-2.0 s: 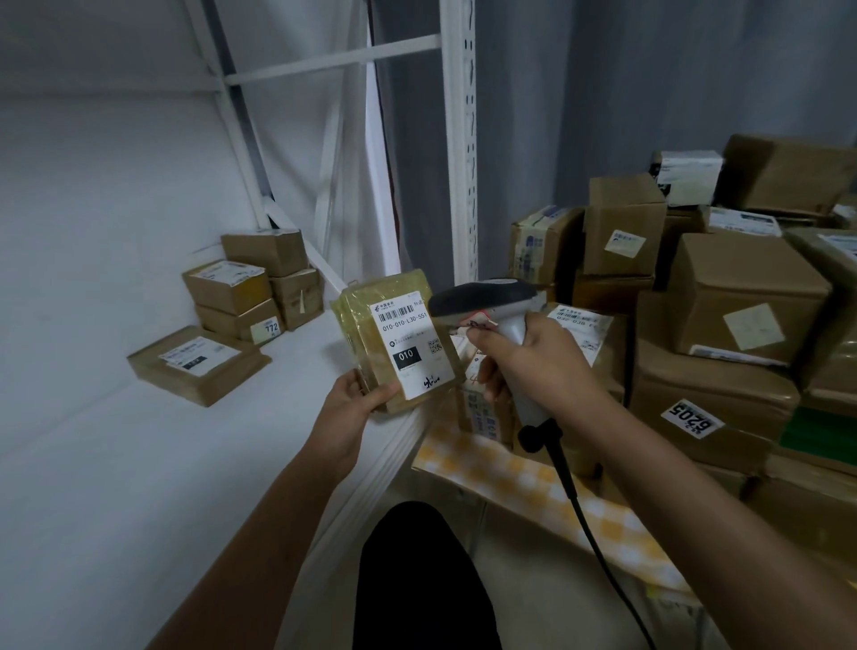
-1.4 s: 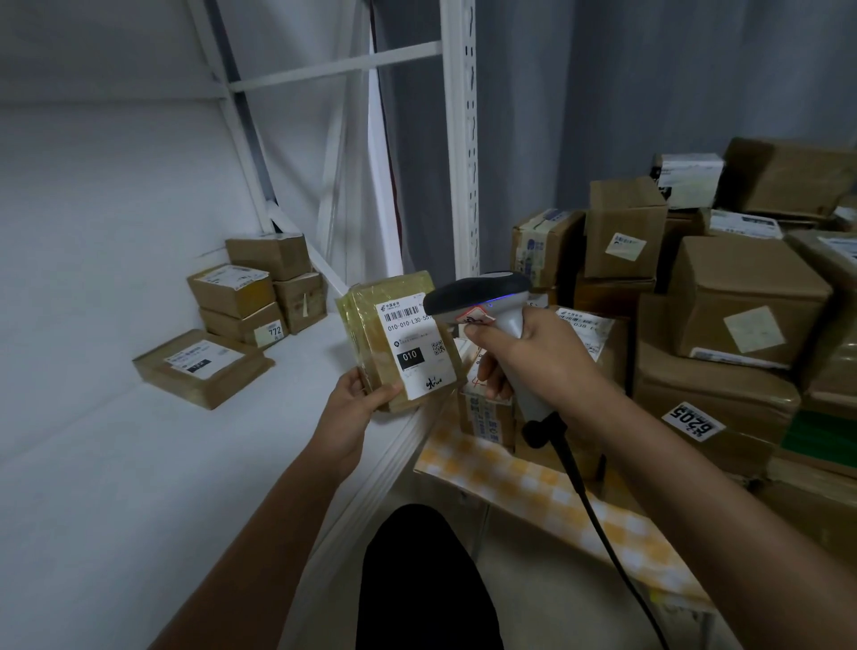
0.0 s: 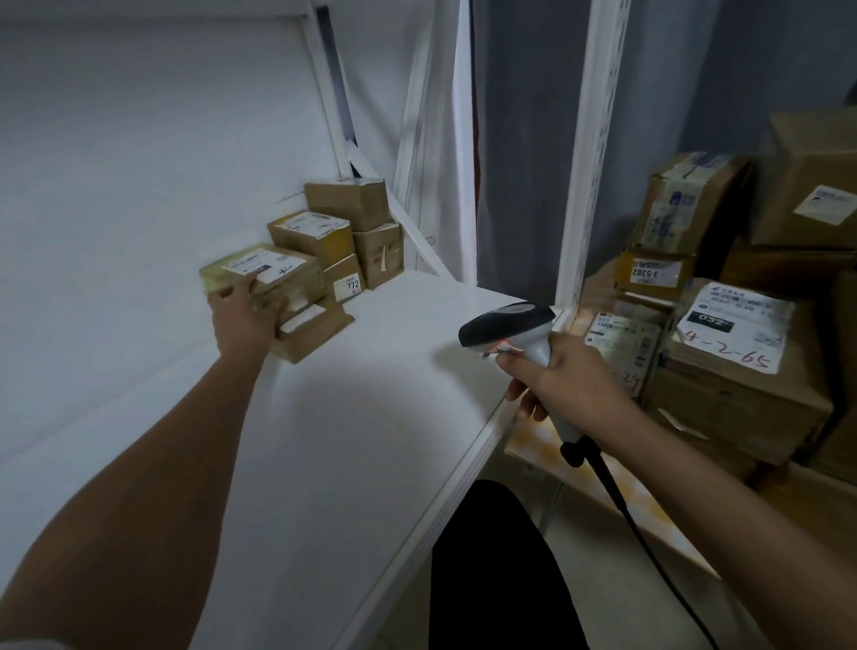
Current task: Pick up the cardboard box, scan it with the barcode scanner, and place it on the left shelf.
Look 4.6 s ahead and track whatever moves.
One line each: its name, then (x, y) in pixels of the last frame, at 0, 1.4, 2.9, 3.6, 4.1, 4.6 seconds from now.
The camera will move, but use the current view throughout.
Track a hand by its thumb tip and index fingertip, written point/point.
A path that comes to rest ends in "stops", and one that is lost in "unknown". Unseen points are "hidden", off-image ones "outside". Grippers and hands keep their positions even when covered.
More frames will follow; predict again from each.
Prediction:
handheld barcode scanner: (516, 335) (831, 359) (673, 282) (674, 276) (620, 287) (533, 317)
flat yellow-taped box labelled 010: (264, 279) (286, 299) stops
cardboard box marked 4-2-65: (739, 362) (715, 371) (513, 315) (516, 315) (407, 269) (259, 244)
left hand: (274, 305)/(253, 278) (715, 334)/(707, 358) (499, 377)/(490, 361) (497, 379)/(486, 362) (395, 320)/(399, 313) (251, 222)/(212, 232)
right hand: (498, 349)/(506, 360) (799, 381)/(805, 399) (634, 298)/(628, 322) (633, 294)/(622, 322) (589, 309)/(588, 319) (511, 332)/(513, 349)

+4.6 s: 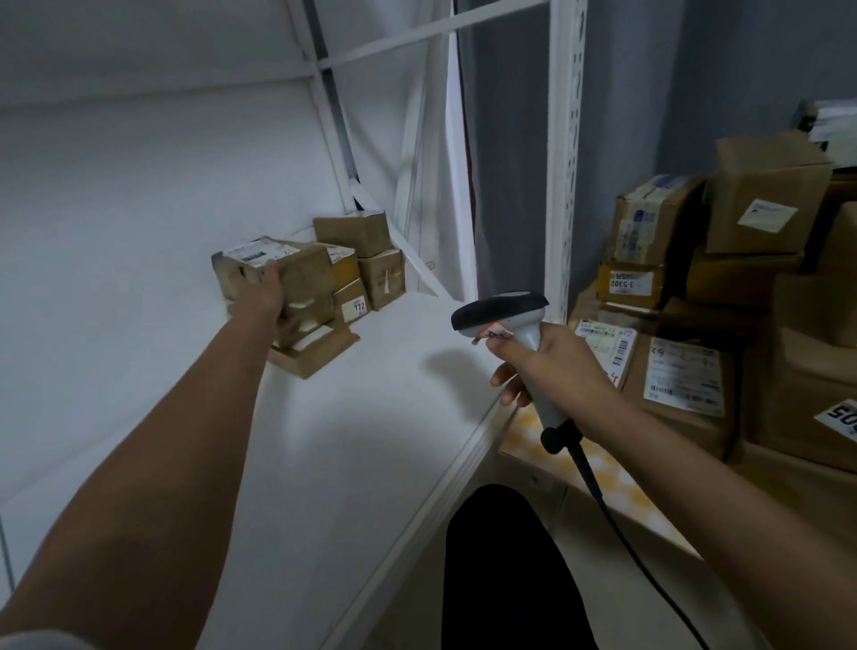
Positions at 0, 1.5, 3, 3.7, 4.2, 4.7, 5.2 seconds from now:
handheld barcode scanner: (509, 322) (589, 335) (703, 356) (567, 309) (570, 305) (582, 303) (576, 309)
small cardboard box marked 4-1-24: (604, 352) (604, 352) (653, 354) (502, 344) (502, 343) (505, 342) (465, 341)
left hand: (267, 253)/(233, 263) (515, 353)/(514, 336) (597, 365)/(547, 340) (482, 370)/(446, 316) (486, 373)/(453, 314) (489, 374)/(453, 313) (455, 363)/(415, 319)
right hand: (490, 335)/(494, 351) (573, 352)/(580, 371) (676, 375)/(675, 385) (550, 327)/(550, 344) (556, 326)/(563, 348) (568, 325)/(579, 345) (560, 329)/(568, 348)

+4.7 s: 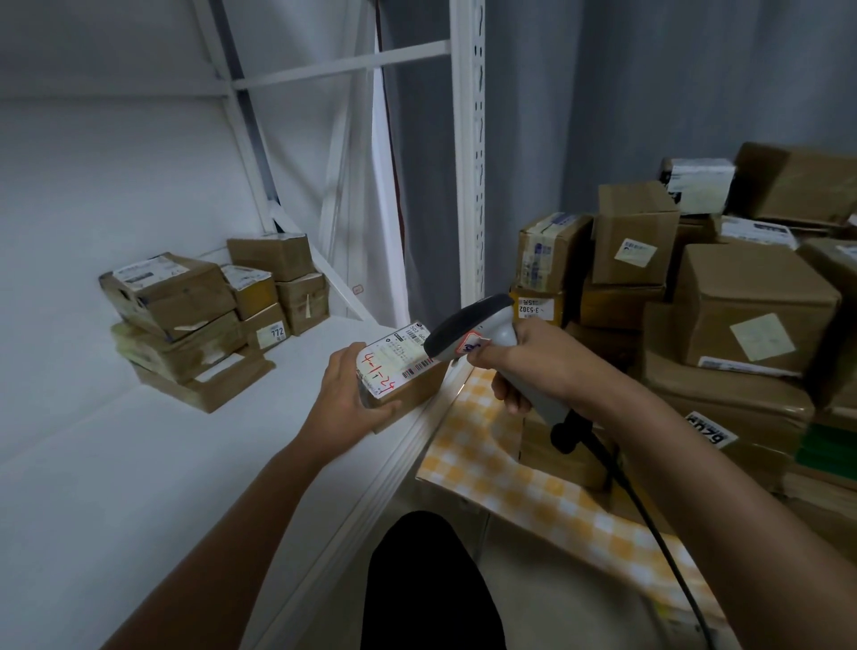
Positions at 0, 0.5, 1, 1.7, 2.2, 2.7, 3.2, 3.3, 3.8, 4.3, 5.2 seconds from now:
handheld barcode scanner: (479, 330) (475, 335) (460, 348) (467, 362) (481, 340) (467, 316) (466, 320) (468, 320) (464, 323) (466, 334) (594, 404)
small cardboard box marked 4-1-24: (402, 370) (368, 370) (332, 381) (407, 410) (328, 304) (237, 216) (250, 248) (250, 248) (222, 246) stops
cardboard box marked 4-2-62: (562, 449) (562, 449) (562, 449) (562, 449) (562, 449) (562, 449) (562, 449) (562, 449) (562, 449) (562, 449) (601, 462)
left hand: (403, 399)/(368, 339) (369, 390)/(330, 346) (334, 363)/(305, 369) (399, 425)/(385, 381) (334, 327)/(301, 287) (261, 216)/(216, 191) (245, 250)/(228, 214) (238, 255)/(223, 217) (249, 264)/(240, 238) (292, 295)/(296, 286) (547, 406)/(542, 432)
right hand: (467, 351)/(478, 370) (460, 355)/(469, 373) (445, 367)/(452, 382) (446, 376)/(448, 387) (458, 355)/(465, 359) (449, 331)/(454, 331) (447, 335)/(456, 339) (448, 335)/(457, 340) (445, 335)/(454, 341) (449, 349)/(456, 352) (572, 421)/(579, 428)

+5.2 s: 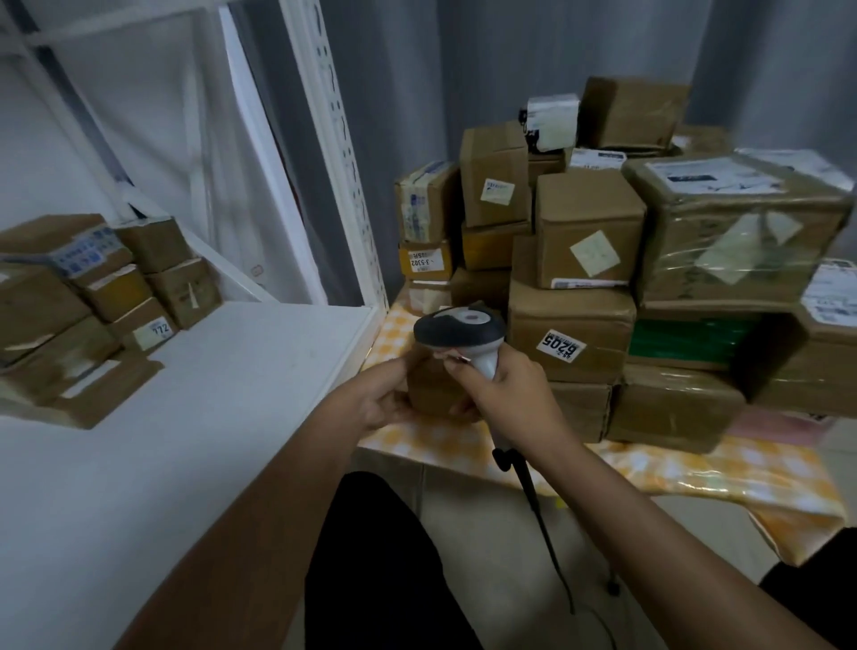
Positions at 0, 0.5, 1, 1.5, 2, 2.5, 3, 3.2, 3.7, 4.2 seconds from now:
handheld barcode scanner: (465, 336) (432, 329) (426, 326) (393, 315) (401, 313) (393, 319) (297, 375) (285, 384) (274, 391) (278, 382)
cardboard box marked 4-2-62: (439, 382) (353, 331) (311, 309) (316, 322) (316, 321) (306, 320) outside outside outside outside
left hand: (436, 348)/(437, 374) (350, 377)/(358, 370) (321, 348)/(326, 350) (323, 359)/(303, 360) (318, 357)/(304, 359) (307, 358)/(298, 361) outside outside outside outside
right hand: (445, 356)/(457, 361) (414, 353)/(417, 362) (410, 351)/(411, 365) (376, 339)/(377, 346) (386, 335)/(383, 342) (376, 340)/(377, 350) (284, 401)/(297, 412) (276, 411)/(292, 419) (265, 416)/(280, 423) (267, 407)/(282, 415)

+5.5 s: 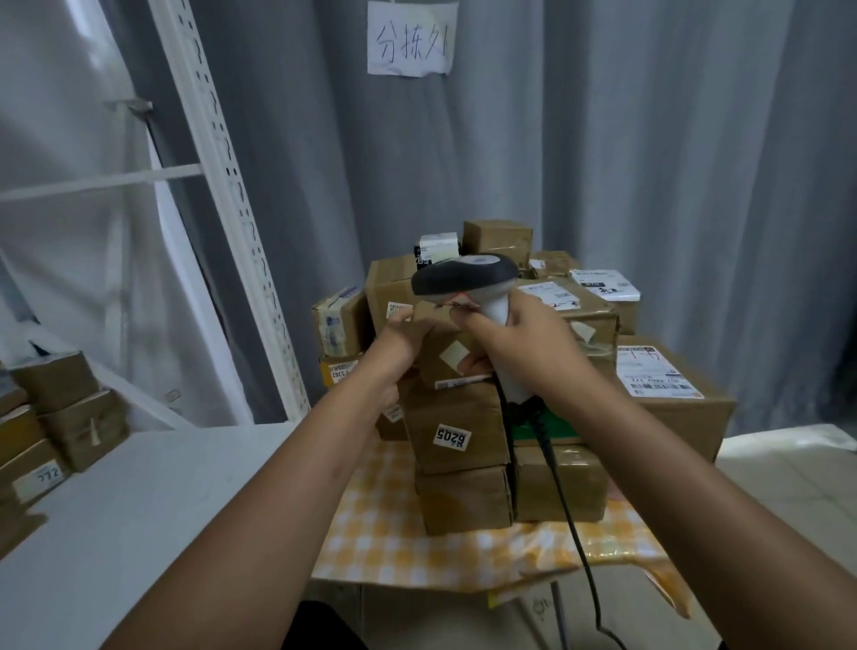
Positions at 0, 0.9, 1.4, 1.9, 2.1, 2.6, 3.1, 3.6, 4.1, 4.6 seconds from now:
handheld barcode scanner: (471, 285) (474, 274) (366, 382) (343, 413) (343, 400) (352, 401) (359, 398) (342, 400) (204, 445) (150, 486)
cardboard box with pale diamond sticker: (449, 348) (378, 332) (311, 423) (300, 460) (292, 470) (288, 468) (297, 467) (277, 454) outside outside
left hand: (445, 306)/(439, 312) (336, 314)/(364, 317) (277, 443)/(317, 432) (313, 471)/(314, 454) (298, 477)/(307, 470) (307, 479)/(295, 469) (305, 480)/(301, 467) (281, 467)/(286, 464) outside outside
right hand: (452, 306)/(468, 313) (451, 294)/(455, 299) (347, 402)/(350, 411) (331, 433)/(339, 432) (328, 423)/(334, 430) (335, 419)/(348, 450) (342, 419)/(354, 453) (323, 419)/(331, 444) (185, 473)/(196, 490) (128, 512)/(145, 522)

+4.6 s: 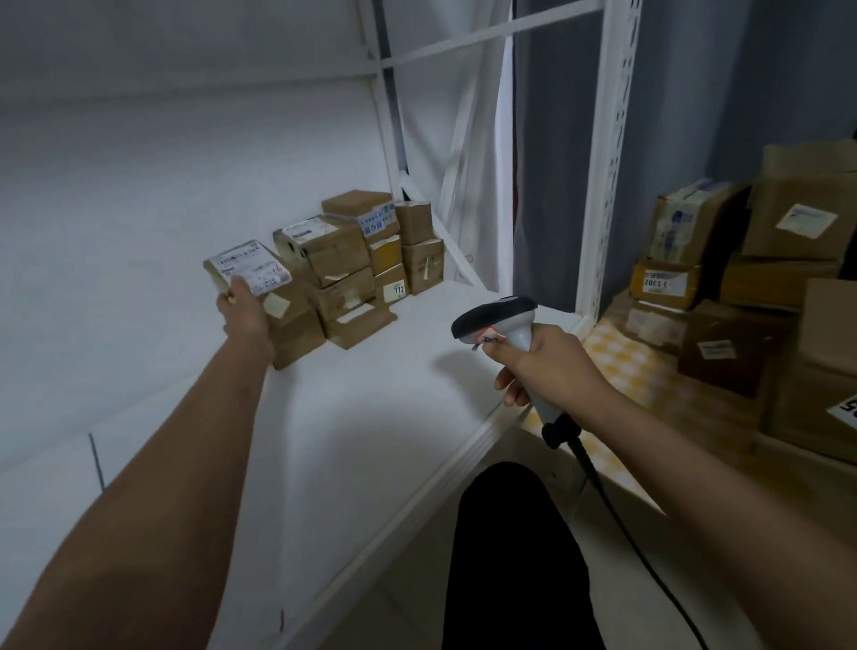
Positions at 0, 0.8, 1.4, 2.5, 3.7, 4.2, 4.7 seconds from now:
handheld barcode scanner: (501, 326) (478, 337) (550, 335) outside (820, 318) (778, 342) (795, 349)
cardboard box with 6205 sticker: (820, 375) (820, 375) (820, 375) (811, 354) (638, 383) (644, 354) (640, 367)
left hand: (235, 274)/(232, 295) (278, 304)/(252, 302) (484, 358)/(467, 317) (750, 340)/(745, 342) (614, 377)/(618, 377) (639, 404)/(616, 368) (652, 447)/(629, 398)
right hand: (484, 339)/(491, 352) (464, 350)/(472, 362) (535, 352)/(543, 364) outside (779, 333)/(783, 337) (745, 361)/(747, 367) (758, 369)/(754, 381)

